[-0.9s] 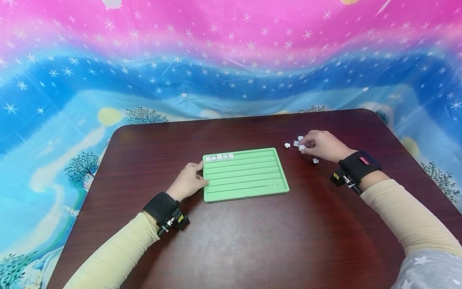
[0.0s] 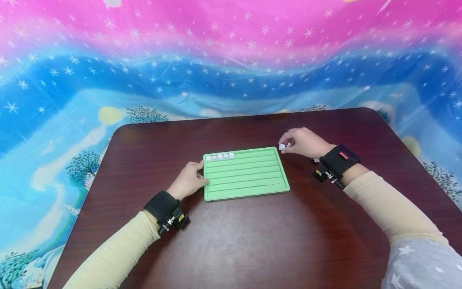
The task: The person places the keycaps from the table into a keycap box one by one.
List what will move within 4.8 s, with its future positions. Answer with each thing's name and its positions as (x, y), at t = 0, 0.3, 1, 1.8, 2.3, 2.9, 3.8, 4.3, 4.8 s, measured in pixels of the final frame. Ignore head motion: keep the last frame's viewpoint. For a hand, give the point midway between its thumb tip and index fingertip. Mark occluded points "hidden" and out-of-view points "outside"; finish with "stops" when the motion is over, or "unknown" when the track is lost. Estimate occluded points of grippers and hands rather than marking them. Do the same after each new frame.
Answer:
white keycap: (282, 147) (276, 146) (261, 148) (245, 150) (237, 154) stops
right hand: (284, 149) (277, 149) (263, 150) (246, 152) (239, 157) (238, 157) (238, 156) (238, 156) (247, 151)

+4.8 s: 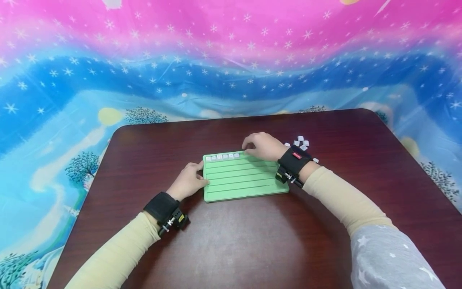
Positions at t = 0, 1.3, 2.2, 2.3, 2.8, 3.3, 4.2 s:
white keycap: (297, 144) (297, 144) (296, 144) (296, 143) (294, 143) (294, 143) (278, 144)
right hand: (246, 152) (297, 141) (297, 143) (297, 144) (296, 143) (296, 142) (280, 144)

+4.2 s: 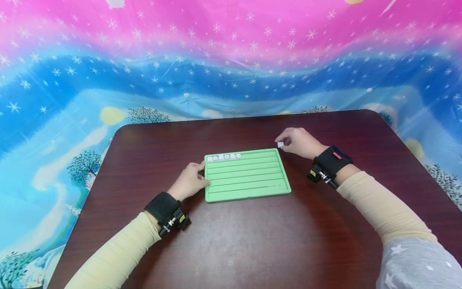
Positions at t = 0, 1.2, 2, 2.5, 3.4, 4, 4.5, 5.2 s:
white keycap: (280, 144) (257, 151) (245, 154) stops
right hand: (282, 145) (258, 152) (246, 156) (245, 156) (245, 157) (256, 152) (287, 143) (312, 144)

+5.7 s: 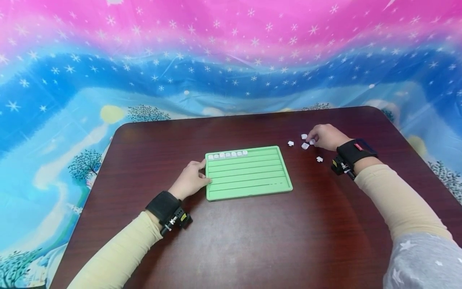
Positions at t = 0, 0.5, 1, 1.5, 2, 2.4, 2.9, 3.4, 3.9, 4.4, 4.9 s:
white keycap: (313, 142) (313, 142) (314, 143) (313, 142) (312, 141) (308, 142) (302, 142) (294, 143) (286, 145) (277, 147) (267, 149)
right hand: (315, 143) (315, 144) (315, 145) (315, 143) (313, 143) (308, 144) (303, 144) (295, 145) (286, 147) (278, 149) (269, 152)

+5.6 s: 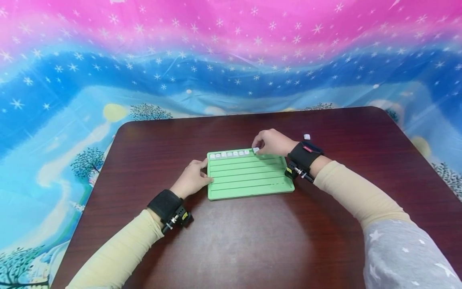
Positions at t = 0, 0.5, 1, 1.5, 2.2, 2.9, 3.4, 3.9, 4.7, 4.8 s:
right hand: (257, 152) (255, 155) (254, 154) (257, 153) (286, 135) (308, 134) (309, 137) (310, 137) (305, 141) (304, 142)

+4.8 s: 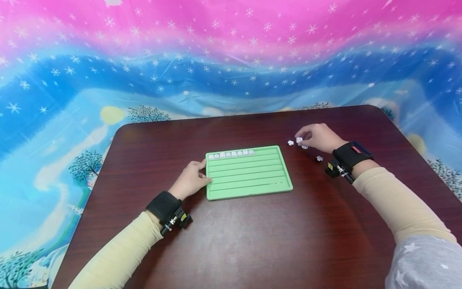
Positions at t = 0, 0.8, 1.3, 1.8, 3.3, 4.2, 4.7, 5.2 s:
white keycap: (299, 140) (284, 142) (267, 147) (258, 150) stops
right hand: (301, 141) (285, 144) (268, 150) (260, 153) (259, 152) (265, 149) (287, 135) (300, 143)

